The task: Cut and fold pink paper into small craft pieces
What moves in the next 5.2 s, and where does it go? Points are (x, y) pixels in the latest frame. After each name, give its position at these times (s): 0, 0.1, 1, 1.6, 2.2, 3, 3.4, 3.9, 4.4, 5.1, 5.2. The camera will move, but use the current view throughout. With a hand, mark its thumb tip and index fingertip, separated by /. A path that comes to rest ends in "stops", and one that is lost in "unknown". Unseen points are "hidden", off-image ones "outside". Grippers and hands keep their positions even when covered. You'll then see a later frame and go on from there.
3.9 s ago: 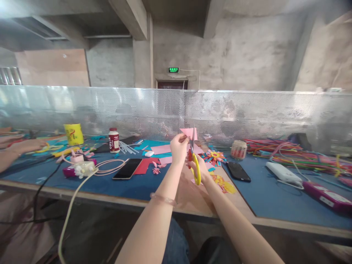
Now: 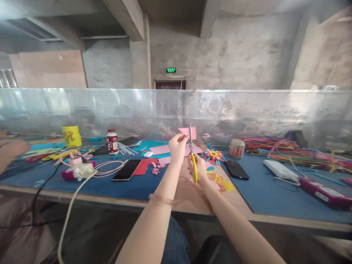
left hand: (189, 136)/(188, 134) (188, 136)/(188, 135) (179, 135)/(181, 133) (180, 134)/(179, 136) (182, 134)/(181, 135) (182, 134)/(181, 135) (182, 134)/(182, 135) (183, 134)/(182, 135) (183, 134)/(183, 135) (183, 133)/(183, 134) (181, 133)/(180, 134)

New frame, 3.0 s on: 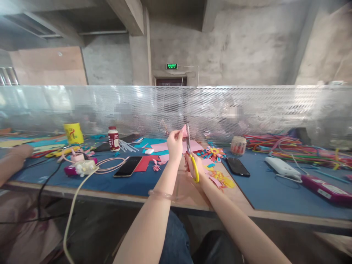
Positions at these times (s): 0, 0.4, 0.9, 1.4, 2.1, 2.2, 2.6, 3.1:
scissors with yellow and red handles: (191, 155) (191, 155) (191, 155) (191, 155) (191, 154) (191, 154) (189, 152) (187, 147)
small pink paper piece: (184, 131) (184, 131) (185, 131) (185, 131) (185, 131) (183, 130) (185, 133) (195, 146)
left hand: (182, 131)/(182, 132) (183, 131)/(183, 132) (184, 131)/(183, 132) (184, 131)/(184, 132) (184, 130)/(184, 131) (181, 129)/(181, 130) (184, 132)/(185, 134) (195, 149)/(196, 150)
right hand: (185, 156)/(185, 159) (186, 155)/(185, 159) (187, 154)/(186, 161) (187, 153)/(187, 161) (188, 154)/(188, 160) (188, 154)/(187, 159) (184, 154)/(188, 153) (178, 153)/(176, 154)

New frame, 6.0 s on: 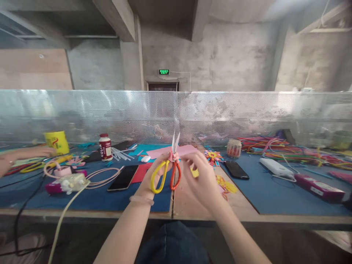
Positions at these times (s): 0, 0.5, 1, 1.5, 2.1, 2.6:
left hand: (168, 158)/(171, 154) (173, 153)/(177, 154) (172, 160)/(174, 159) stops
right hand: (181, 167)/(174, 163) (175, 148)/(179, 150) (207, 168)/(202, 170) (247, 173)/(239, 168) (250, 172)/(242, 165) (250, 172)/(241, 167)

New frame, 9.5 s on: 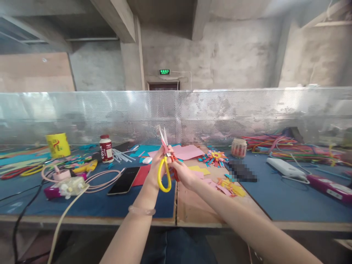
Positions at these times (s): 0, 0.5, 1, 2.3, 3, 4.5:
scissors with yellow and red handles: (166, 158) (169, 161) (187, 153) (197, 152) (191, 160) (194, 153)
small pink paper piece: (166, 147) hidden hidden (151, 150) (125, 149) (135, 146)
right hand: (167, 164)/(168, 167) (169, 169)/(172, 169) (187, 152)/(184, 159) (194, 157)/(193, 156) (190, 164)/(193, 164) (197, 160)/(199, 152)

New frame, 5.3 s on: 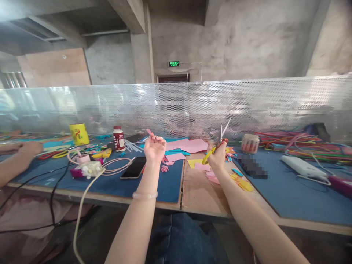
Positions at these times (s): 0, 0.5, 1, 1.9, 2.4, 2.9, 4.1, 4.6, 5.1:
scissors with yellow and red handles: (219, 144) (228, 148) (229, 149) (226, 146) (224, 144) (212, 147) (206, 146) (203, 155) (200, 166)
small pink paper piece: (149, 133) (188, 132) (292, 172) (270, 171) (220, 136) (190, 145) (186, 149) (192, 145) (193, 147)
left hand: (152, 136)/(151, 135) (190, 134)/(190, 135) (284, 178)/(287, 173) (261, 174)/(262, 172) (218, 144)/(220, 143) (192, 148)/(193, 148) (185, 148)/(183, 145) (190, 146)/(191, 145) (190, 146)/(193, 149)
right hand: (210, 146)/(216, 141) (225, 142)/(228, 143) (222, 145)/(224, 144) unknown

